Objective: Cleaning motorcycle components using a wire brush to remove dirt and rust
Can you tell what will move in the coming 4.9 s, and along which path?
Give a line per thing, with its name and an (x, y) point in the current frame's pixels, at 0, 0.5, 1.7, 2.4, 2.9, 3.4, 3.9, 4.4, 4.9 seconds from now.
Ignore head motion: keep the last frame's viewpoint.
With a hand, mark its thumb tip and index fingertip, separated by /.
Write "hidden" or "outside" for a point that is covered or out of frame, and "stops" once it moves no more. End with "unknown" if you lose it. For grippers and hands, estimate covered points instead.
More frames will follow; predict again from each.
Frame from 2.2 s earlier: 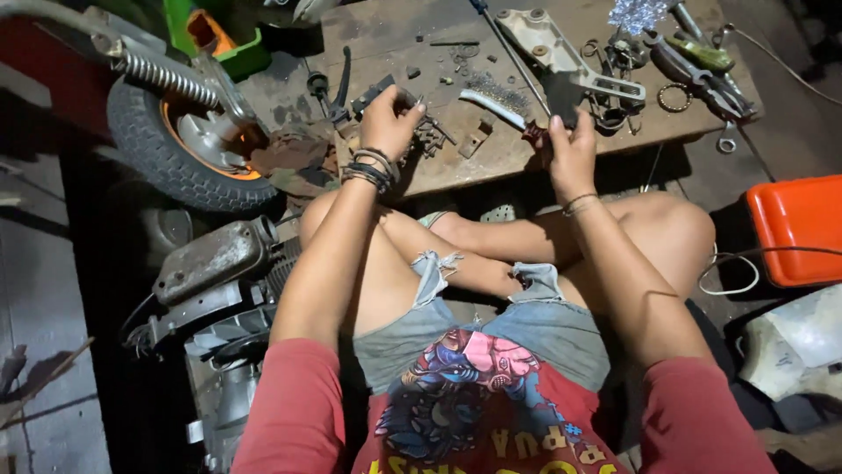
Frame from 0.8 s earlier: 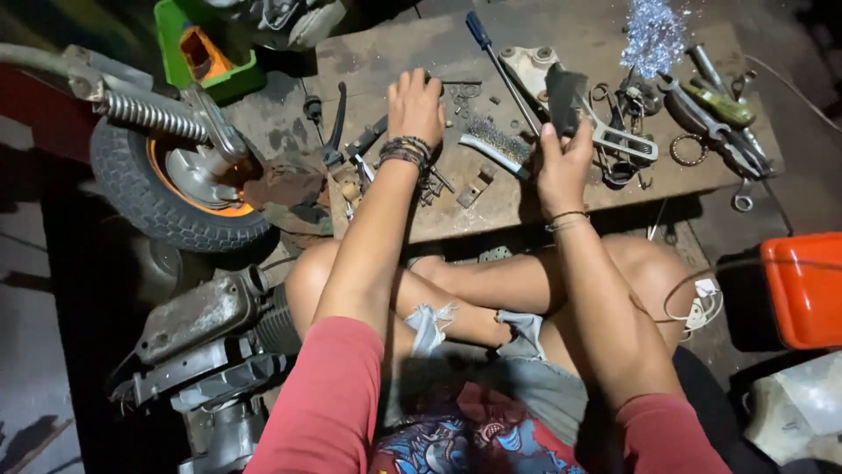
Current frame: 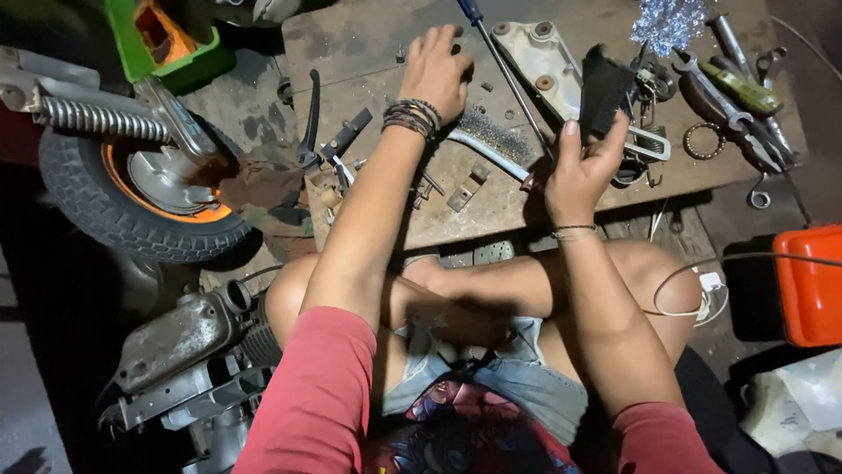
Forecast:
dark folded sandpaper: hidden hidden (486, 465) (461, 383) (365, 290) (305, 159) (308, 301) (503, 338) (485, 447)
thin metal ring washer: hidden hidden (396, 125) (400, 146) (255, 105) (300, 119) (406, 154) (459, 192) (471, 192)
small rusty metal bracket: (467, 188) (467, 188) (467, 188) (467, 188) (428, 179) (385, 126) (360, 155) stops
left hand: (458, 80)/(463, 65) (459, 70)/(456, 60) (376, 133)/(380, 128) (382, 158)/(378, 157) (243, 132)/(246, 116) (287, 141)/(296, 135) (413, 164)/(409, 163) (442, 194)/(442, 193) (453, 218)/(445, 206)
right hand: (573, 127)/(600, 104) (573, 133)/(597, 110) (520, 187)/(528, 162) (493, 193)/(496, 177) (456, 153)/(465, 153) (399, 110)/(410, 119) (480, 154)/(505, 142) (532, 186)/(536, 180) (552, 209)/(562, 179)

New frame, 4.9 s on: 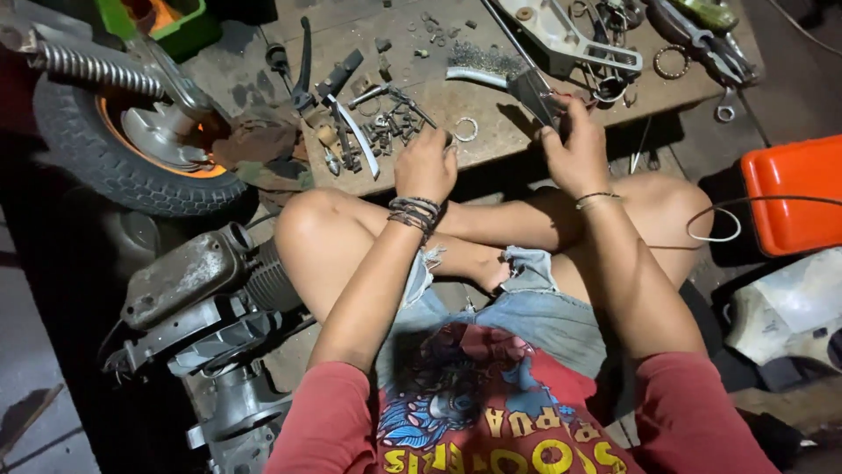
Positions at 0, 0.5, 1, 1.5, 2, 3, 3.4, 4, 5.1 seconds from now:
wire brush with white and red handle: (500, 76) (500, 76) (495, 76) (500, 57) (482, 113) (521, 78) (475, 98) (485, 100) (499, 92)
dark folded sandpaper: (533, 97) (492, 103) (534, 91) stops
left hand: (451, 154)/(443, 144) (458, 153)/(458, 144) (466, 164)/(464, 152) (474, 166)/(470, 147) (474, 165)/(470, 140) (476, 170)/(470, 138) (472, 165)/(472, 137) stops
right hand: (543, 132)/(550, 103) (513, 132)/(513, 103) (538, 107)/(538, 90) (536, 105)/(532, 86) (518, 164)/(514, 139) (555, 133)/(546, 101) (514, 153)/(498, 126) (525, 155)/(509, 128) (534, 147)/(522, 115)

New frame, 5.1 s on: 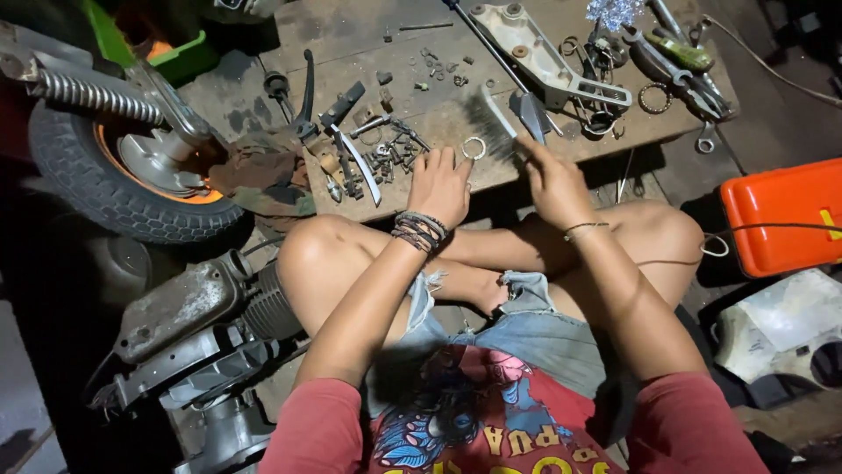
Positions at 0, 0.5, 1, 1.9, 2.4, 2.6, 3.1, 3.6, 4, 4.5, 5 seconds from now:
wire brush with white and red handle: (501, 120) (489, 130) (497, 126) (492, 131) (508, 129) (490, 132) (489, 128) (495, 122) (483, 119) (489, 104) (484, 119)
right hand: (532, 171)/(520, 140) (524, 176)/(513, 153) (532, 184)/(515, 149) (533, 185)/(516, 154) (546, 180)/(528, 152) (533, 189)/(514, 160) (526, 178)/(511, 151) (533, 175)/(515, 145) (522, 173)/(503, 140) (526, 156)/(510, 124) (525, 174)/(508, 136)

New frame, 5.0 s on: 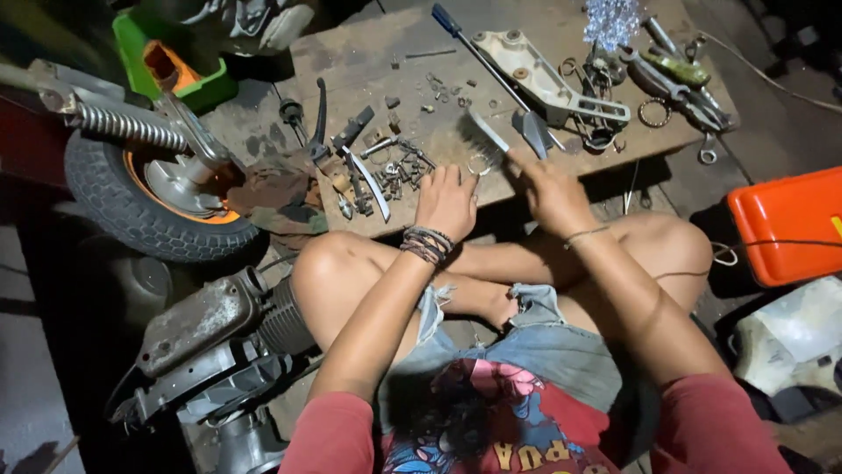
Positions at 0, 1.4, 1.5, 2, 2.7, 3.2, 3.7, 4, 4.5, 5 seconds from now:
wire brush with white and red handle: (488, 138) (491, 136) (482, 139) (484, 133) (491, 130) (482, 142) (492, 131) (489, 134) (500, 131) (520, 129)
left hand: (475, 198)/(473, 179) (473, 193)/(472, 183) (470, 193)/(470, 181) (471, 192)/(473, 179) (473, 195)/(469, 182) (475, 195)/(469, 181) (475, 195)/(471, 180) (473, 195)/(471, 181) (474, 195)/(470, 183) (470, 177)/(469, 170)
right hand: (530, 189)/(512, 154) (519, 187)/(512, 157) (514, 198)/(503, 163) (520, 186)/(505, 155) (527, 183)/(512, 153) (520, 193)/(503, 162) (527, 185)/(513, 155) (527, 192)/(512, 157) (532, 182)/(519, 151) (548, 183)/(540, 151)

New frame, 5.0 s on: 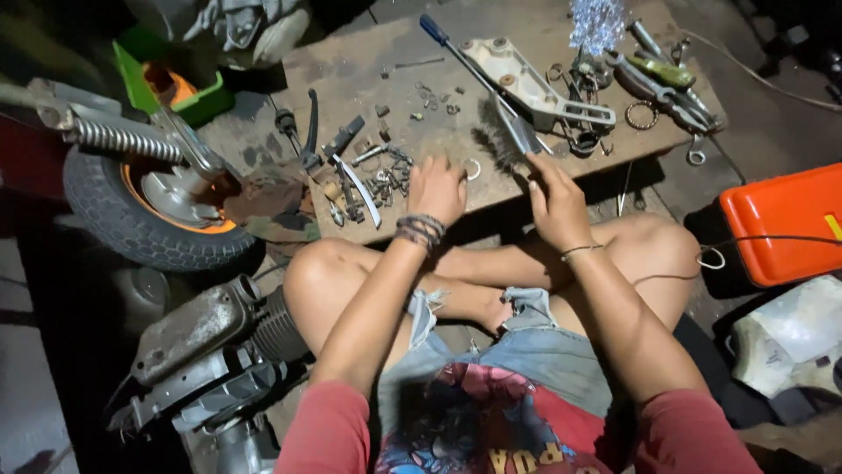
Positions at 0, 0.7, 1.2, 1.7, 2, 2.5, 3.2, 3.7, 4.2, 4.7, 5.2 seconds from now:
wire brush with white and red handle: (507, 134) (508, 141) (481, 140) (463, 140) (465, 139) (459, 143) (468, 139) (463, 139) (472, 134) (482, 132) (466, 138)
left hand: (461, 182)/(460, 175) (473, 177)/(458, 158) (456, 196)/(453, 180) (457, 202)/(454, 182) (459, 202)/(455, 181) (456, 200)/(455, 180) (454, 200)/(452, 182) stops
right hand: (536, 187)/(527, 155) (532, 192)/(526, 161) (513, 189)/(503, 158) (493, 190)/(485, 161) (496, 185)/(490, 160) (494, 191)/(483, 163) (502, 189)/(489, 158) (496, 187)/(481, 159) (502, 185)/(488, 157) (505, 181)/(495, 150) (501, 192)/(485, 161)

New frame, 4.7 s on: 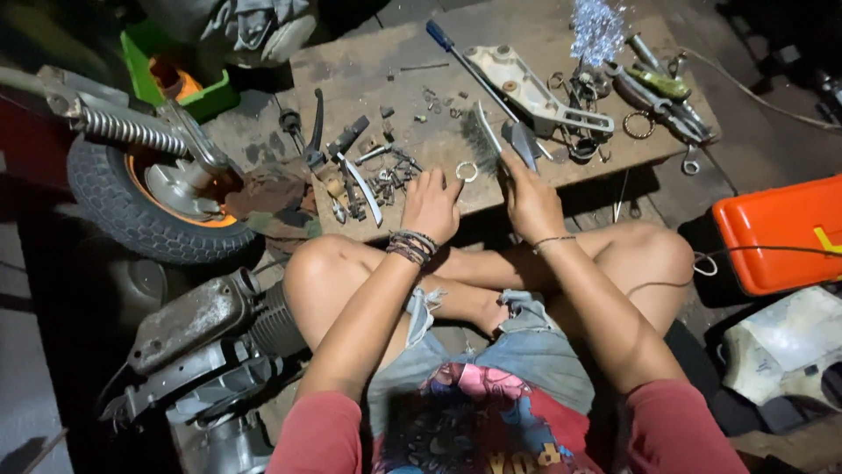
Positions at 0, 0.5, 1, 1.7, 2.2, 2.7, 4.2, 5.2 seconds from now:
wire brush with white and red handle: (488, 137) (472, 143) (466, 141) (524, 146) (502, 134) (487, 148) (507, 145) (505, 142)
thin metal ring washer: (467, 171) (467, 173) (473, 167) (481, 159) stops
left hand: (452, 203)/(455, 188) (454, 204)/(457, 187) (457, 203)/(455, 192) (474, 191)/(476, 175) stops
right hand: (510, 185)/(501, 155) (505, 196)/(490, 165) (501, 192)/(485, 161) (544, 194)/(542, 162) (536, 192)/(518, 155) (527, 194)/(503, 169) (547, 196)/(526, 166) (544, 196)/(524, 164)

